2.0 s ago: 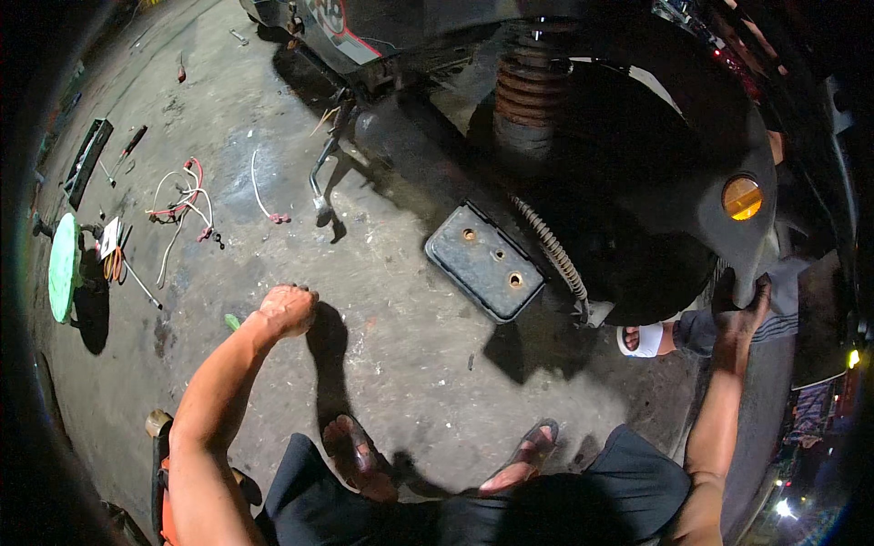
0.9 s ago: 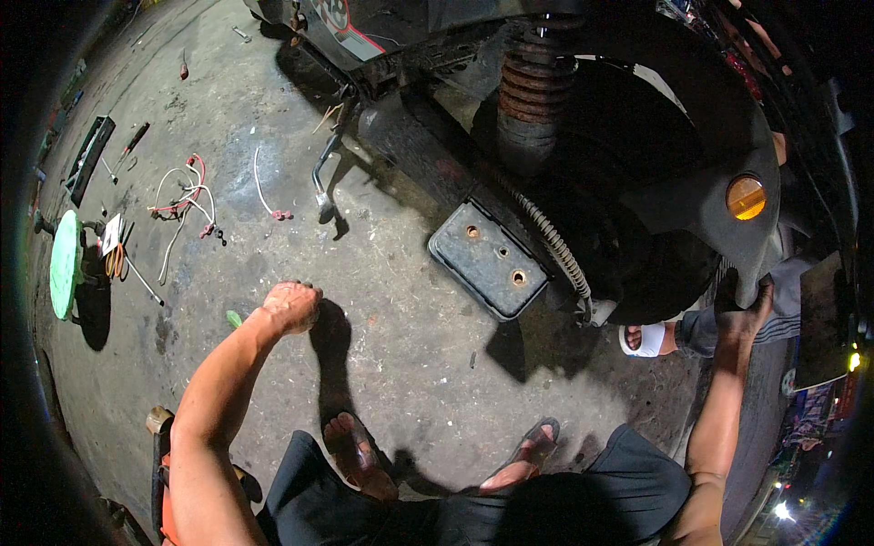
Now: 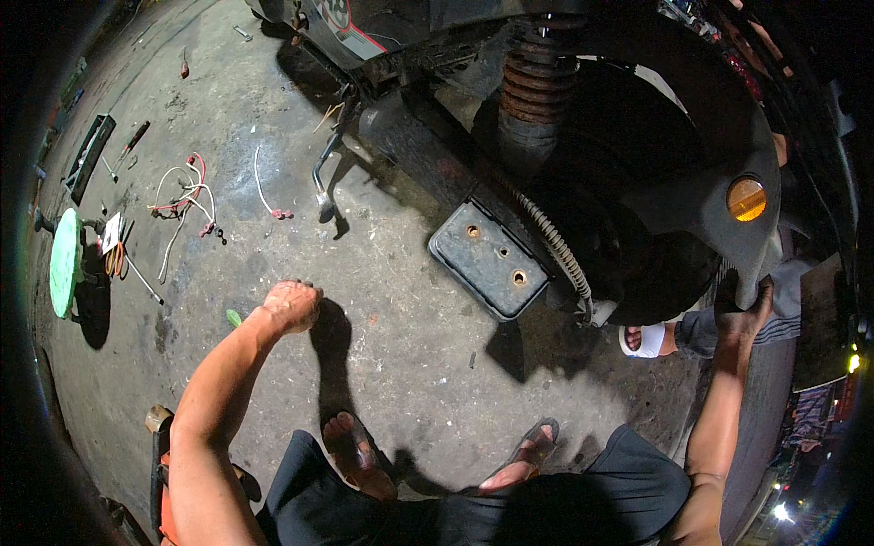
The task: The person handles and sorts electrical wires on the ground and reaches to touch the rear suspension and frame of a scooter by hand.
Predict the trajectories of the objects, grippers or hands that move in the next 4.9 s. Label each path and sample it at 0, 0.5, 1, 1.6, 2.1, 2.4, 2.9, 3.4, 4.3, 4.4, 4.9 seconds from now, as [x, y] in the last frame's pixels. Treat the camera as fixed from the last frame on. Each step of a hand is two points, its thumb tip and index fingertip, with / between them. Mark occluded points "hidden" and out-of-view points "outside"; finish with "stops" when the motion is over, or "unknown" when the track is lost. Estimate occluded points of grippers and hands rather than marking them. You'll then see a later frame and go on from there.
black plastic rear fender with orange reflector: [718, 153] [720, 153] [720, 153] [721, 153] [721, 153] [721, 154] [722, 155] [721, 154] [681, 153] [675, 156] [657, 173]
left hand: [308, 307]/[309, 302] [309, 306]/[308, 304] [310, 308]/[308, 304] [313, 308]/[310, 303] [313, 311]/[310, 303] [311, 308]/[310, 304] [311, 309]/[310, 305] [311, 310]/[311, 305] [309, 307]/[304, 304] [304, 311]/[300, 307] [328, 319]/[324, 313]

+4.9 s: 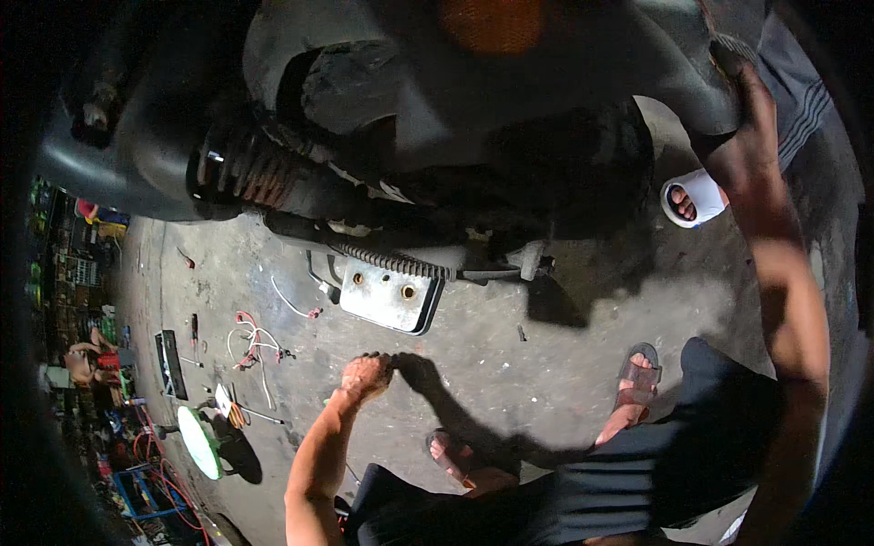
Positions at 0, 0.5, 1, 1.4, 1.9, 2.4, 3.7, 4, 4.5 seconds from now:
black plastic rear fender with orange reflector: [492, 61] [497, 72] [498, 70] [508, 59] [522, 46] [537, 33] [564, 28] [565, 21] [571, 20]
left hand: [393, 367]/[390, 364] [422, 362]/[423, 350] [418, 358]/[419, 353] [418, 358]/[419, 352] [424, 352]/[424, 350] [411, 369]/[411, 368] [417, 361]/[417, 360] [416, 360]/[417, 356] [416, 356]/[417, 350]
right hand: [709, 88]/[712, 48] [702, 119]/[701, 75] [698, 132]/[694, 118] [684, 165]/[687, 134] [681, 165]/[698, 111] [715, 100]/[682, 96] [732, 85]/[704, 80] [733, 88]/[708, 83] [733, 86]/[711, 79]

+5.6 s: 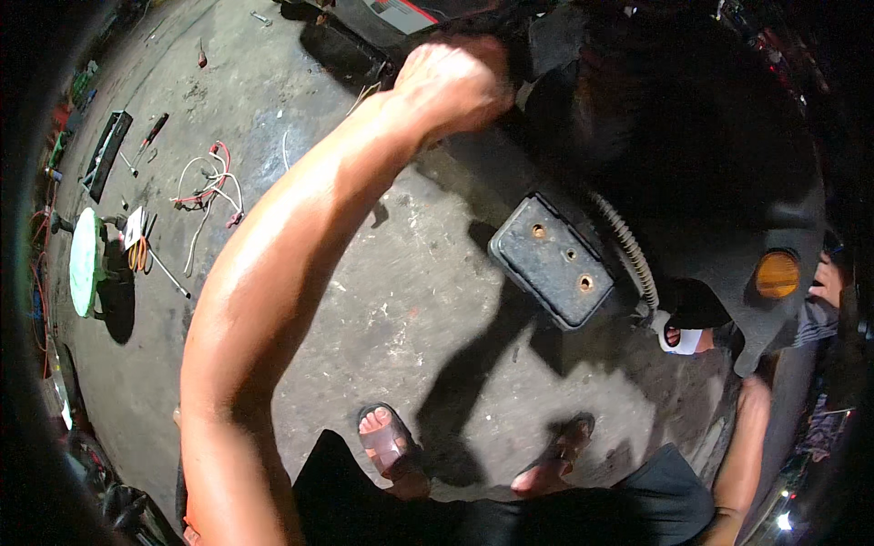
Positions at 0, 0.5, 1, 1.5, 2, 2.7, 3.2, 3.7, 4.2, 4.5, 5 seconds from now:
left hand: [502, 85]/[488, 80] [508, 71]/[495, 62] [491, 67]/[480, 69] [449, 125]/[443, 108] [394, 296]/[388, 283] [410, 282]/[407, 271] [402, 290]/[397, 276] [401, 289]/[400, 276] [386, 292]/[385, 285] [378, 305]/[377, 299] [380, 303]/[379, 297]

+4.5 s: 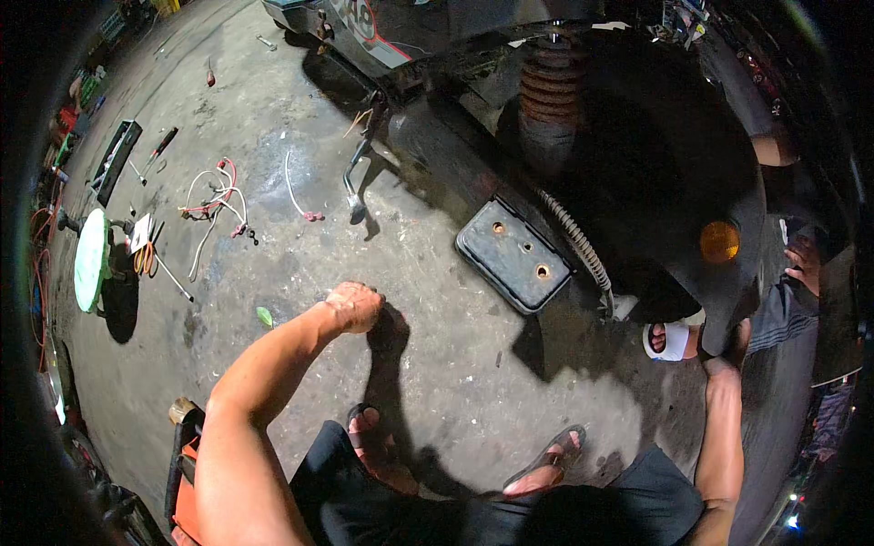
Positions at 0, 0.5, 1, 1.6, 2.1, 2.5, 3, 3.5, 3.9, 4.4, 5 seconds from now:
left hand: [368, 315]/[368, 310] [370, 313]/[369, 308] [371, 312]/[371, 309] [375, 312]/[375, 310] [376, 313]/[376, 311] [375, 314]/[375, 311] [380, 312]/[379, 309] [373, 313]/[374, 312] [377, 312]/[377, 309] [390, 315]/[389, 311] [377, 187]/[376, 176]
right hand: [730, 306]/[721, 295] [731, 313]/[723, 299] [731, 301]/[720, 291] [724, 301]/[719, 286] [741, 317]/[726, 298] [725, 311]/[725, 297] [735, 303]/[731, 284] [734, 304]/[726, 286] [726, 310]/[726, 292] [743, 316]/[740, 296] [738, 292]/[723, 279]

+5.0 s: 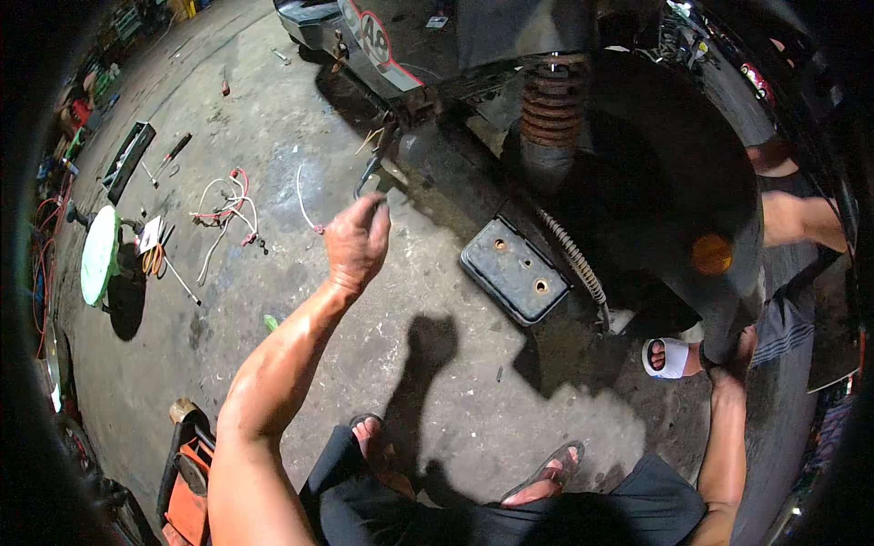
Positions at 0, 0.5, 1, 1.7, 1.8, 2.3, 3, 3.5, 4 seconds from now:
black plastic rear fender with orange reflector: [680, 186] [652, 191] [668, 182] [672, 178] [671, 172] [695, 179] [712, 176] [720, 173] [720, 175]
left hand: [379, 206]/[379, 196] [471, 146]/[458, 129] [467, 152]/[462, 139] [470, 149]/[464, 134] [466, 141]/[465, 126] [341, 227]/[344, 215] [337, 309]/[335, 302] [355, 326]/[356, 320] [352, 330]/[355, 321]
right hand: [729, 304]/[713, 292] [737, 300]/[713, 288] [748, 300]/[727, 287] [751, 296]/[735, 278] [753, 293]/[736, 275] [767, 299]/[748, 284] [770, 303]/[763, 292] [780, 303]/[766, 293] [771, 306]/[766, 291]

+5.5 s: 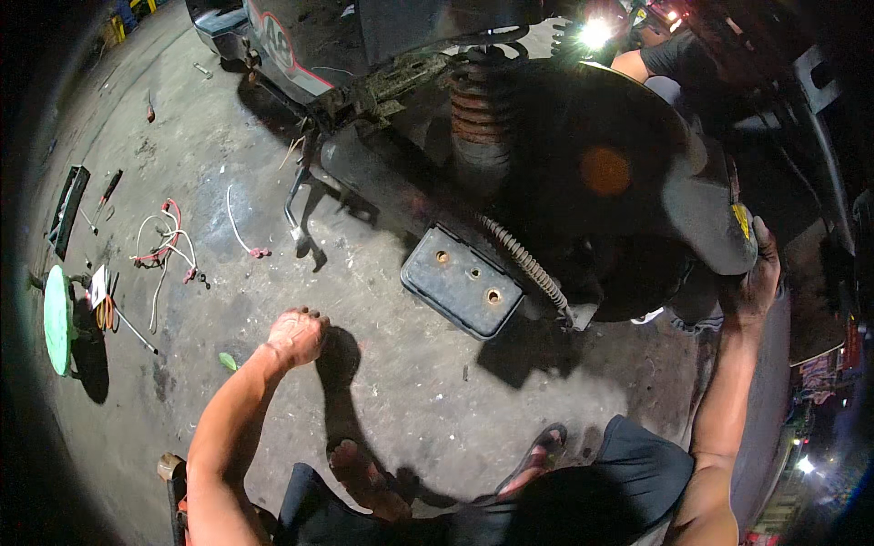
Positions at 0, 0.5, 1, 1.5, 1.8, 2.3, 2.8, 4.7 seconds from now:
black plastic rear fender with orange reflector: [615, 164] [603, 170] [609, 158] [636, 151] [703, 129] [722, 134] [730, 122] [629, 161]
right hand: [760, 236]/[747, 218] [760, 230]/[737, 215] [747, 235]/[726, 218] [766, 262]/[764, 239] [787, 275]/[785, 256] [786, 285]/[786, 265] [788, 276]/[784, 254] [717, 267]/[691, 257]

